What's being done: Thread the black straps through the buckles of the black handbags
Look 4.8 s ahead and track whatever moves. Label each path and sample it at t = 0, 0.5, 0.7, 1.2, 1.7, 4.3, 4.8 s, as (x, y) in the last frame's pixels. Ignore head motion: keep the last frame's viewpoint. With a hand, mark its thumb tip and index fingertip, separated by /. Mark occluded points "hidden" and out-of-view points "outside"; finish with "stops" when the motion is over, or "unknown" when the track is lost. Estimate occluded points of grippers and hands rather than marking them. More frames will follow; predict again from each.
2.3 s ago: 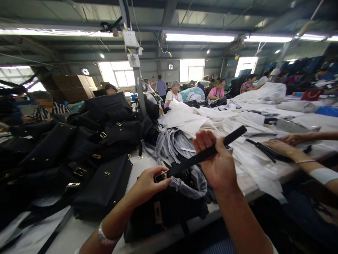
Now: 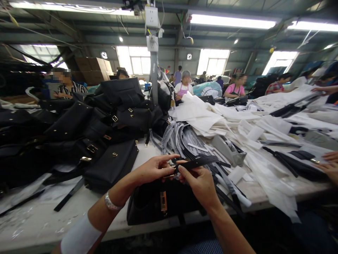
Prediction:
right hand: (179, 166)/(177, 162) (174, 169)/(170, 166) (178, 165)/(174, 164) (182, 163)/(178, 163) (178, 166)/(175, 165) unknown

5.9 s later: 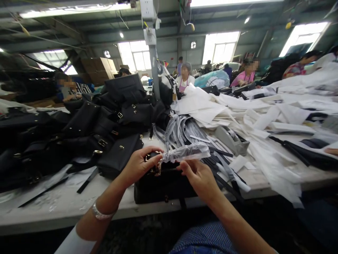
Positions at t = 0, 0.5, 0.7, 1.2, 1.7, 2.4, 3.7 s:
black handbag with gold clasp plate: (166, 183) (166, 179) (165, 176) (164, 183) (161, 183) (162, 190) (160, 182)
black strap in clear plastic sleeve: (187, 152) (175, 129) (179, 128) (190, 133) (190, 137) (192, 132) (184, 130)
left hand: (162, 155)/(163, 153) (157, 147)/(156, 138) (157, 148)/(159, 139) (161, 151)/(165, 150) (166, 152)/(165, 146) (162, 150)/(163, 152) (145, 157)/(149, 155)
right hand: (179, 162)/(177, 163) (184, 119)/(180, 130) (178, 126)/(173, 131) (179, 129)/(171, 135) (172, 139)/(166, 142) (157, 163)/(160, 153) (158, 156)/(160, 149)

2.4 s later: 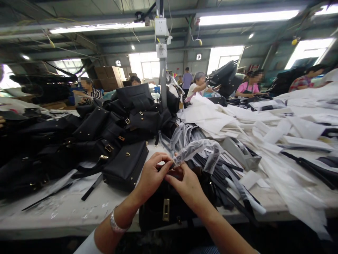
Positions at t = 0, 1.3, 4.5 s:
black handbag with gold clasp plate: (172, 206) (169, 197) (196, 191)
black strap in clear plastic sleeve: (203, 145) (195, 142) (175, 136)
left hand: (172, 162)/(173, 163) (154, 167)/(158, 166) (195, 163)/(192, 164)
right hand: (166, 175)/(169, 165) (168, 168)/(169, 160) (194, 211)/(199, 188)

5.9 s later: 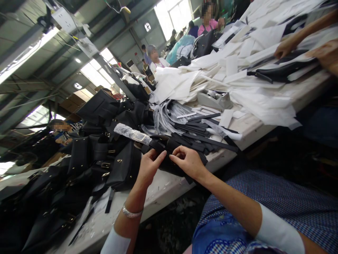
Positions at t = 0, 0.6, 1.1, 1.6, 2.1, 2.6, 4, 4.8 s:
black handbag with gold clasp plate: (170, 155) (172, 153) (155, 158) (158, 156) (158, 157) (160, 157) (157, 157) (156, 154)
black strap in clear plastic sleeve: (127, 132) (124, 134) (106, 149) (112, 143) (113, 141) (117, 133) (118, 133) (121, 134)
cream-handled awl: hidden hidden hidden hidden (178, 125) (172, 158) (171, 160) (166, 156)
left hand: (167, 152)/(167, 149) (167, 154)/(164, 151) (149, 167)/(146, 164) (155, 163)/(154, 159) (155, 160)/(155, 155) (159, 154)/(159, 150) (158, 153)/(159, 150) (159, 154)/(161, 152)
right hand: (170, 156)/(173, 157) (170, 157)/(173, 157) (184, 148)/(182, 148) (165, 143)/(167, 141) (174, 133)/(174, 129) (165, 163)/(167, 168) (163, 163)/(164, 167) (160, 160)/(162, 163)

